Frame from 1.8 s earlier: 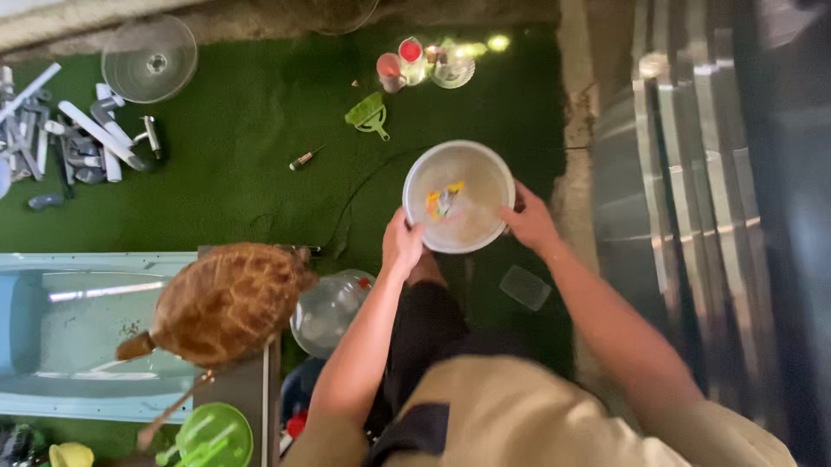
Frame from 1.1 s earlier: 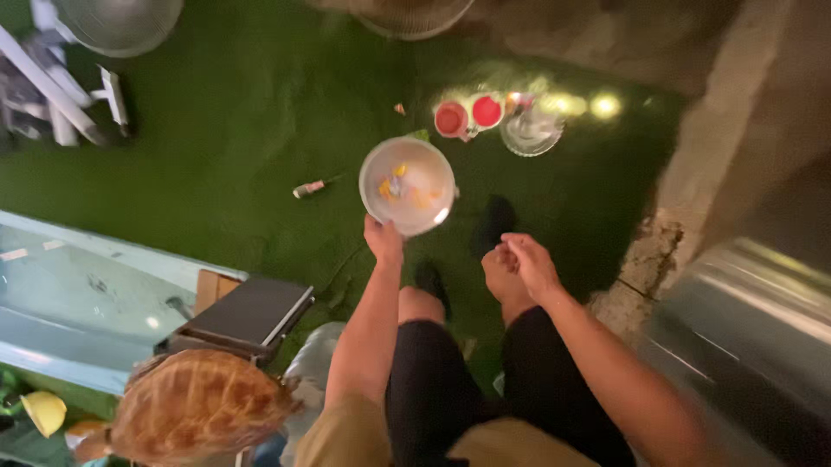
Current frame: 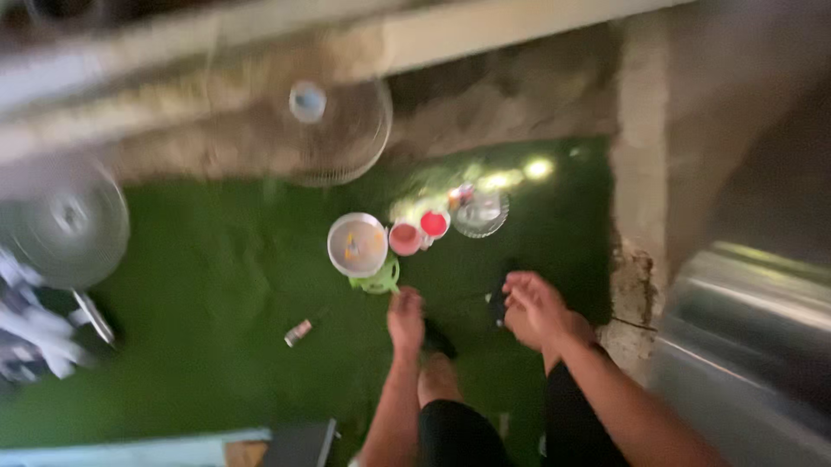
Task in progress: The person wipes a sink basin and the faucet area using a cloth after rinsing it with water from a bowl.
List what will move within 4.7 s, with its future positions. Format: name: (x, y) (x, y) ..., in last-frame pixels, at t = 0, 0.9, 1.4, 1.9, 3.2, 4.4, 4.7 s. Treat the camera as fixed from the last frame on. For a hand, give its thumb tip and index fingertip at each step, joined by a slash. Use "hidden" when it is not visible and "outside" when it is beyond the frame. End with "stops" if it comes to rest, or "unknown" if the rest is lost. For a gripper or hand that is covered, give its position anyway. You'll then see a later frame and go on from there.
left hand: (415, 298)/(413, 292) outside outside outside outside outside outside
right hand: (516, 290)/(510, 281) outside outside outside outside outside outside

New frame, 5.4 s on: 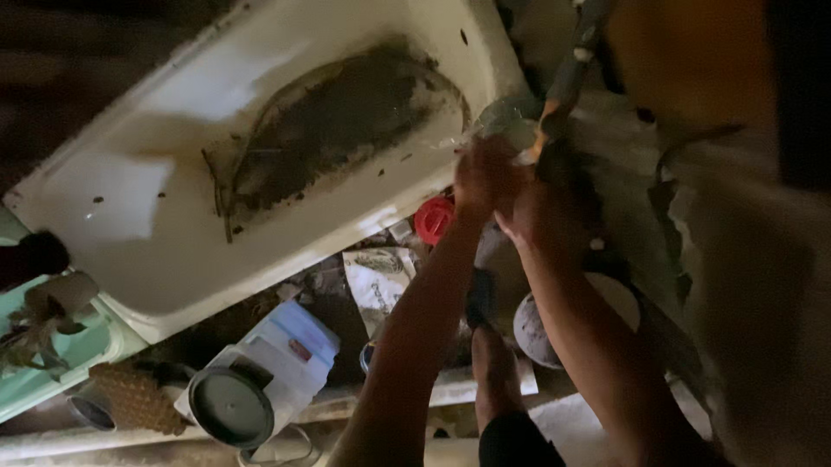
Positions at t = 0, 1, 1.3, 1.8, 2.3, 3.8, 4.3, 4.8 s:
left hand: (510, 172)/(499, 153) (444, 264)/(448, 249) (403, 266)/(407, 251) (432, 280)/(434, 268) (403, 276)/(410, 269) (445, 275)/(448, 258) (522, 178)/(510, 140) (515, 178)/(522, 159)
right hand: (505, 112)/(486, 105) (528, 153)/(517, 142) (453, 48)/(435, 53) (537, 159)/(524, 144) (439, 39)/(425, 61) (539, 159)/(524, 147) (515, 175)/(514, 170) (532, 164)/(556, 143)

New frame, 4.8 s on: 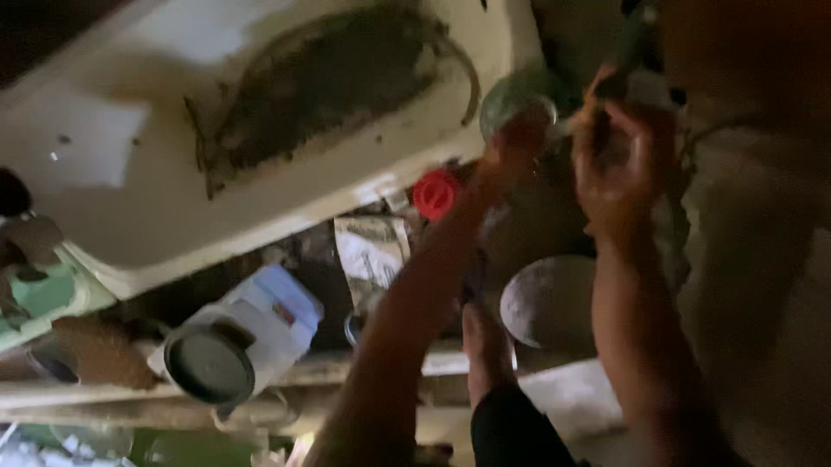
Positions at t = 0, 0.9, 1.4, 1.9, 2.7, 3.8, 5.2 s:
red round plastic container: (435, 193) (435, 193) (436, 192) (431, 167) outside outside (335, 236)
left hand: (537, 147)/(547, 128) (388, 237)/(391, 232) (405, 223)/(409, 223) (383, 227)/(384, 223) (321, 166)/(333, 165) (332, 194)/(336, 189) (347, 274)/(338, 270)
right hand: (580, 127)/(611, 106) (459, 246)/(466, 242) (442, 187)/(458, 171) (440, 166)/(442, 164) outside outside (379, 197)/(383, 191)

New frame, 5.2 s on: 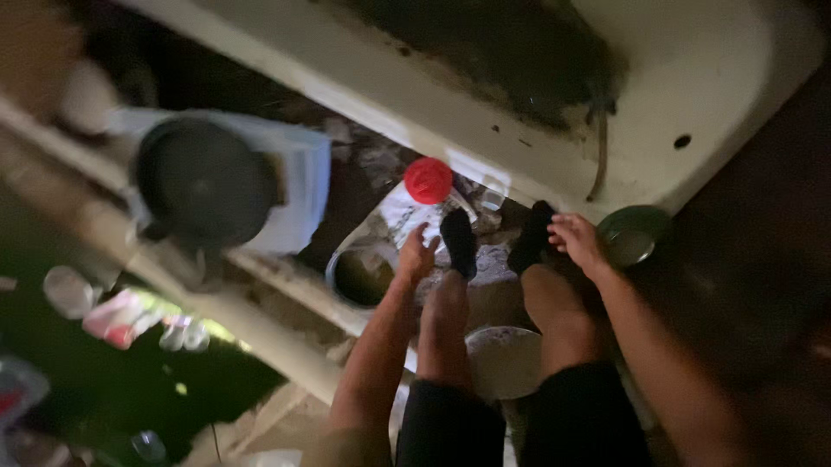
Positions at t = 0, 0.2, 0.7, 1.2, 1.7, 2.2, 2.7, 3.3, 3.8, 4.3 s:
left hand: (435, 238)/(422, 224) (425, 273)/(417, 263) (407, 375)/(396, 351) (350, 418)/(331, 399) (177, 434)/(179, 421) outside outside outside outside outside
right hand: (553, 223)/(551, 217) (536, 243)/(532, 235) (508, 271)/(504, 258) (375, 392)/(348, 368) outside outside outside outside outside outside

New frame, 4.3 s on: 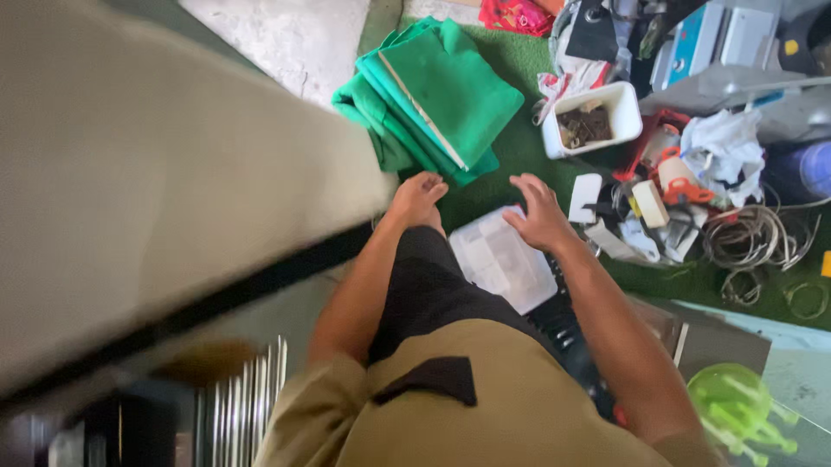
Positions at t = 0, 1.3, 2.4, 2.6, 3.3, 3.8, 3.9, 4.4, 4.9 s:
left hand: (442, 186)/(437, 181) outside outside outside outside outside outside outside outside
right hand: (506, 210)/(513, 184) outside outside outside outside outside outside outside outside

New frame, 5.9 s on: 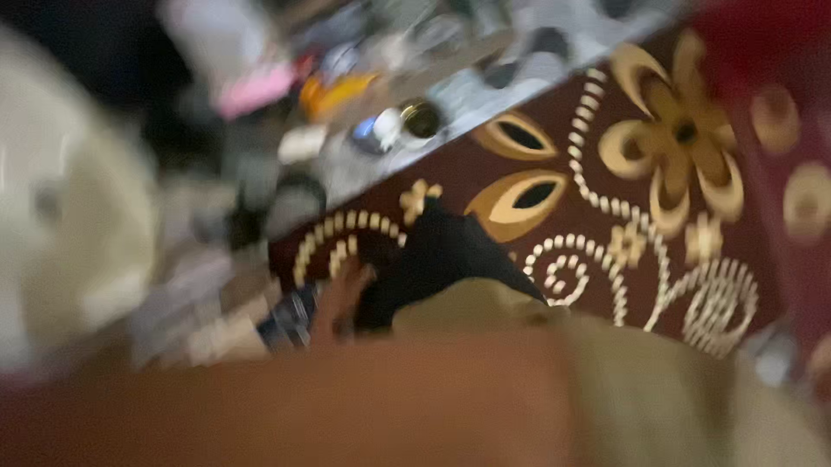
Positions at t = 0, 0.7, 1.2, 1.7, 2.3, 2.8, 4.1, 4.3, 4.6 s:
left hand: (371, 239)/(361, 208) (270, 265)/(224, 248) (184, 289)/(151, 284) (257, 250)/(252, 264) (452, 208)/(450, 172) (731, 189)/(741, 167) outside outside outside
right hand: (401, 292)/(383, 266) (348, 214)/(314, 175) (235, 242)/(184, 208) (295, 234)/(268, 191) (499, 216)/(514, 174) (782, 223)/(826, 210) outside outside outside

